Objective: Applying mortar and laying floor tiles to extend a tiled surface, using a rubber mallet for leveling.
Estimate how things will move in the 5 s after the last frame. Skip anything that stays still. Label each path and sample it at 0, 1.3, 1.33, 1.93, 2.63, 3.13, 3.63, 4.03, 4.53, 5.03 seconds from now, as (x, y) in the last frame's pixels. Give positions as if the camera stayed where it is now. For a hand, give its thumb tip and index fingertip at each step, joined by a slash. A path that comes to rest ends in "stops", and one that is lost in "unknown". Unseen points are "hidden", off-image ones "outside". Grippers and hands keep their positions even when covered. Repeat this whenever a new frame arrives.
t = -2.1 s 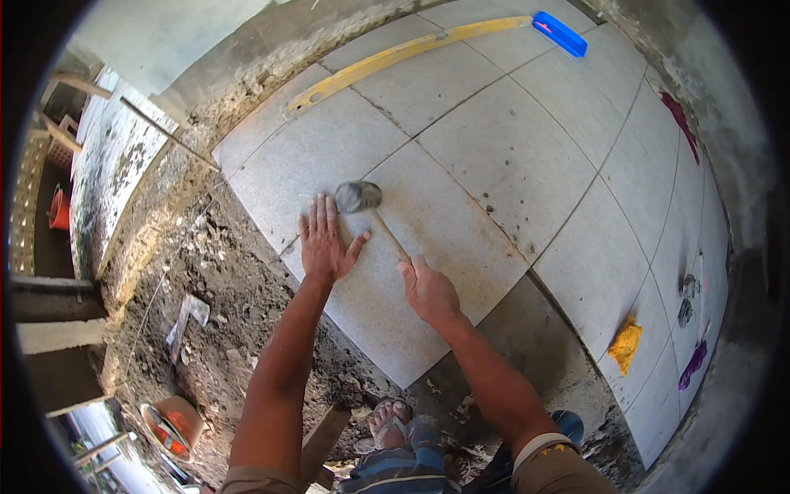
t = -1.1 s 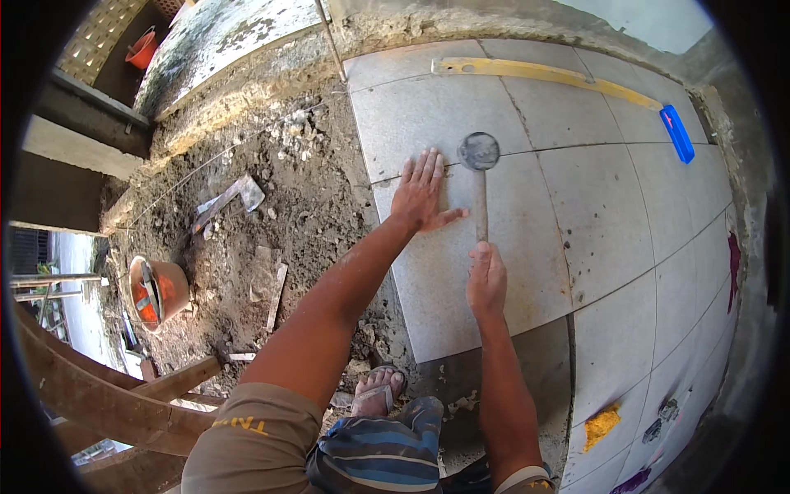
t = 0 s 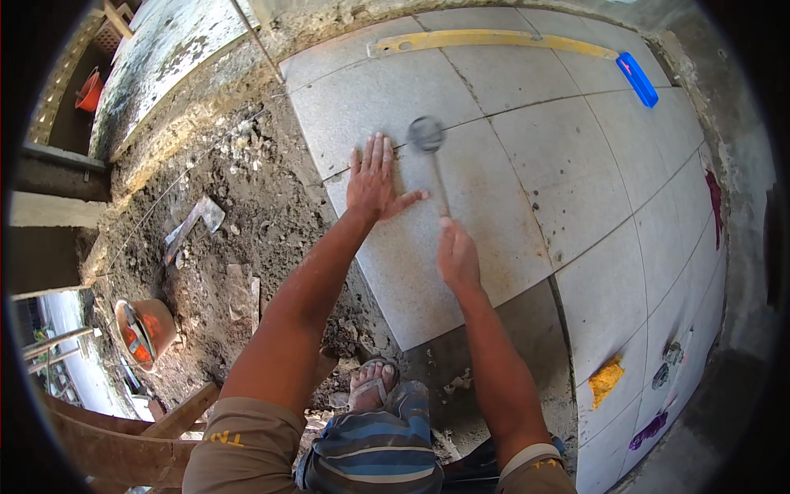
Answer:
rubber mallet with wooden handle: (431, 152) (420, 156) (421, 159) (488, 205) (462, 195) (459, 203) (442, 151) (433, 138) (426, 159) (427, 157)
right hand: (448, 220)/(444, 230) (434, 229)/(434, 238) (434, 230)/(434, 239) (476, 289)/(462, 300) (472, 279)/(462, 288) (469, 275)/(468, 286) (451, 228)/(450, 234) (449, 216)/(446, 228) (444, 225)/(448, 238) (444, 229)/(445, 242)

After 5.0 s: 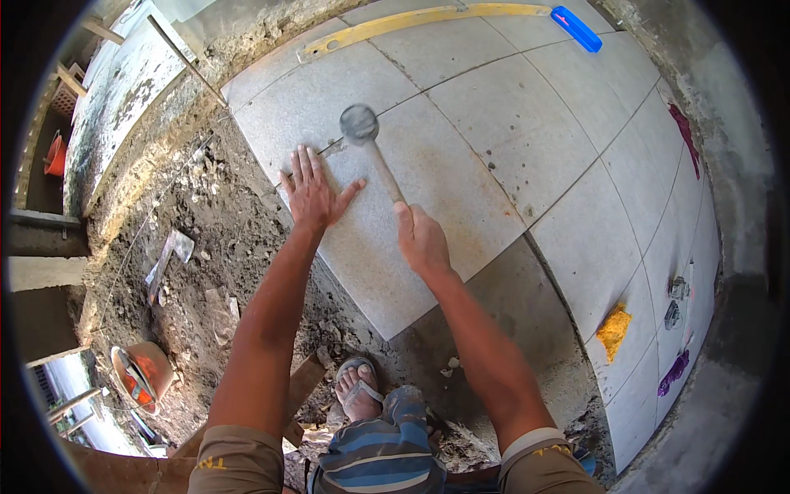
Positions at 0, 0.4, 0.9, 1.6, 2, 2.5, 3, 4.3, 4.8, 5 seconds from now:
rubber mallet with wooden handle: (368, 141) (379, 136) (402, 145) (422, 192) (410, 189) (385, 124) (359, 137) (435, 231) (418, 270) (402, 281)
right hand: (399, 207)/(406, 221) (407, 210)/(408, 228) (416, 216)/(401, 233) (429, 273)/(428, 278) (425, 264)/(429, 270) (400, 193)/(399, 205) (390, 204)/(401, 213) (450, 290)/(457, 297) (447, 315)/(457, 312) (442, 326)/(457, 327)

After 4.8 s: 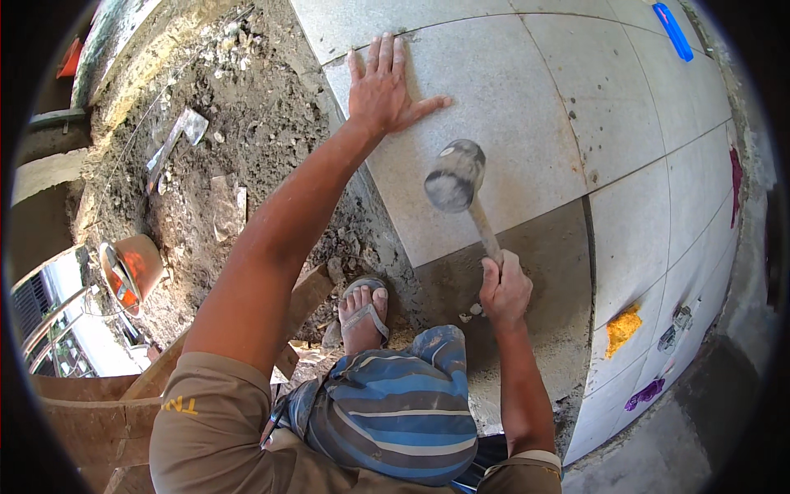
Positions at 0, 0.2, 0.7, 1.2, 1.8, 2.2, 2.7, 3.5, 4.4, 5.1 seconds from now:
rubber mallet with wooden handle: (467, 196) (445, 204) (488, 206) (504, 209) (498, 236) (497, 241) (526, 98) (492, 23) (483, 48) (497, 152)
left hand: (447, 103)/(398, 37) (443, 103)/(399, 37) (442, 104)/(396, 36) (449, 110)/(410, 40) (457, 179)/(466, 101) (460, 180)/(466, 100) (464, 179)/(450, 88) stops
right hand: (486, 256)/(496, 256) (477, 266)/(490, 272) (495, 270)/(497, 275) (498, 280)/(491, 291) (498, 285)/(502, 295) (500, 290)/(503, 298) (521, 191)/(517, 201) (494, 111)/(490, 120) (491, 131)/(488, 146) (496, 221)/(497, 236)

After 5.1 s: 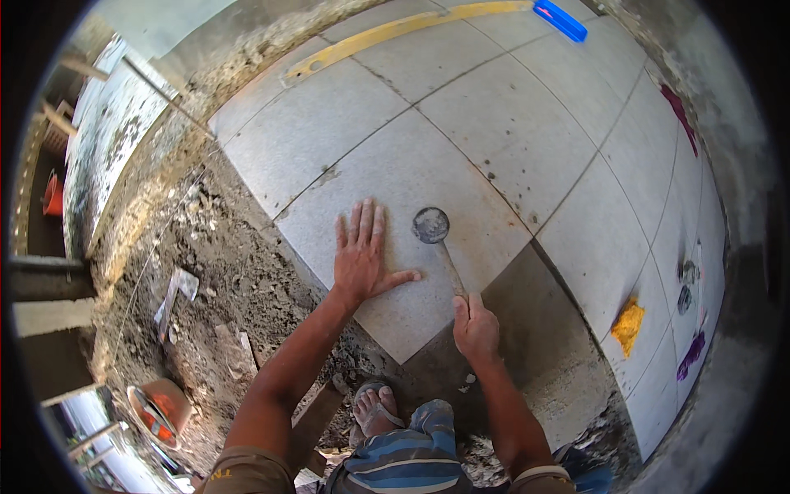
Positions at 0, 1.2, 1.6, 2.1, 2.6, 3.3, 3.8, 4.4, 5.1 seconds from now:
rubber mallet with wooden handle: (438, 241) (355, 154) (362, 165) (362, 178) (404, 194) (409, 203) (410, 173) (423, 180) (423, 180)
left hand: (419, 277)/(380, 207) (367, 229)/(312, 176) (372, 229)/(314, 178) (376, 228)/(313, 179) unknown
right hand: (457, 301)/(466, 311) (389, 233)/(402, 239) (394, 226)/(411, 234) (396, 231)/(412, 238) (433, 255)/(444, 265) (437, 264)/(449, 274) (433, 231)/(449, 222) outside unknown

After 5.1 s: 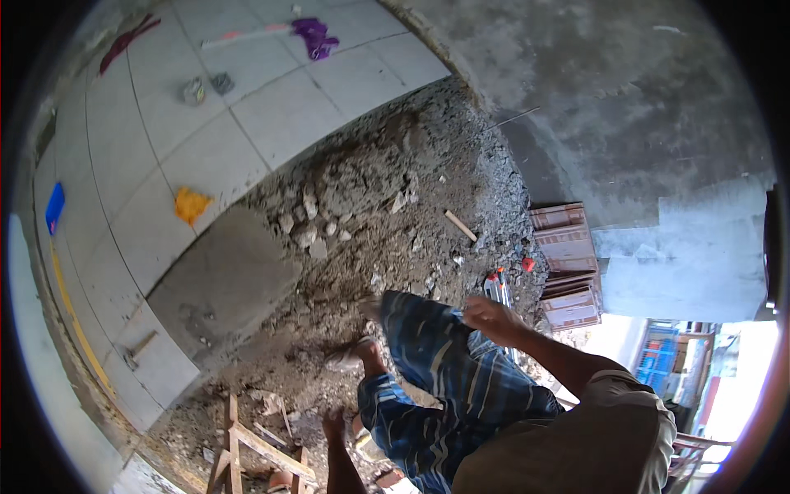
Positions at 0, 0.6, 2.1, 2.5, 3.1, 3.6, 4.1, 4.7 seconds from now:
left hand: (344, 409)/(327, 407) (423, 357)/(405, 361) (491, 238)/(470, 244) (503, 238)/(484, 239) (517, 240)/(503, 248) (514, 243)/(501, 248) stops
right hand: (465, 327)/(469, 323) (520, 269)/(515, 260) (595, 93)/(599, 83) (598, 98)/(603, 89) (541, 118)/(537, 110) (538, 115)/(536, 110) stops

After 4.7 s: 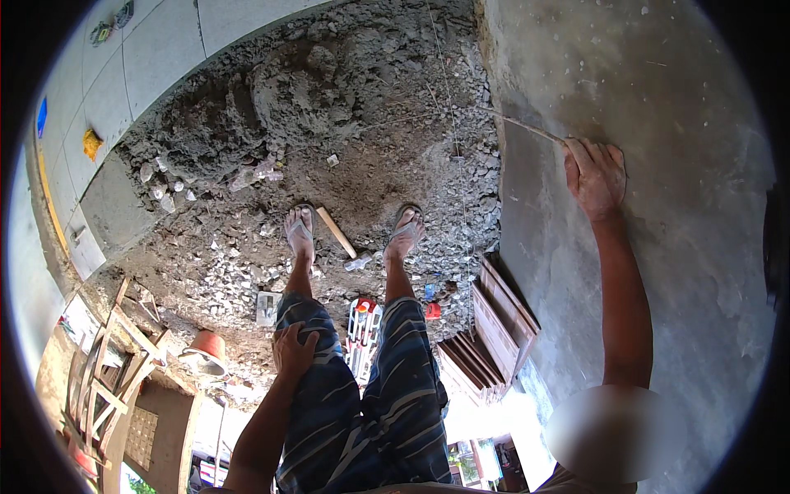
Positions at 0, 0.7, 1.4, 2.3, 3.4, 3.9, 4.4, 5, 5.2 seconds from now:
square gray floor tile: (496, 335) (496, 335) (496, 335) (496, 335) (489, 330) (492, 341) (311, 300) (136, 288) (145, 311)
left hand: (315, 335)/(301, 324) (315, 334)/(302, 323) (317, 333)/(302, 323) (312, 330)/(298, 320) (333, 348)/(322, 337) (360, 358)/(349, 351) (268, 423)/(273, 350) (101, 385)/(99, 371) (104, 381)/(104, 373)
right hand: (571, 151)/(572, 140) (571, 155)/(575, 157) (570, 155)/(572, 151) (560, 154)/(569, 131) (499, 367)/(513, 358) (497, 367)/(501, 367) (330, 396)/(345, 396) (115, 240)/(134, 246) (129, 269)/(145, 276)

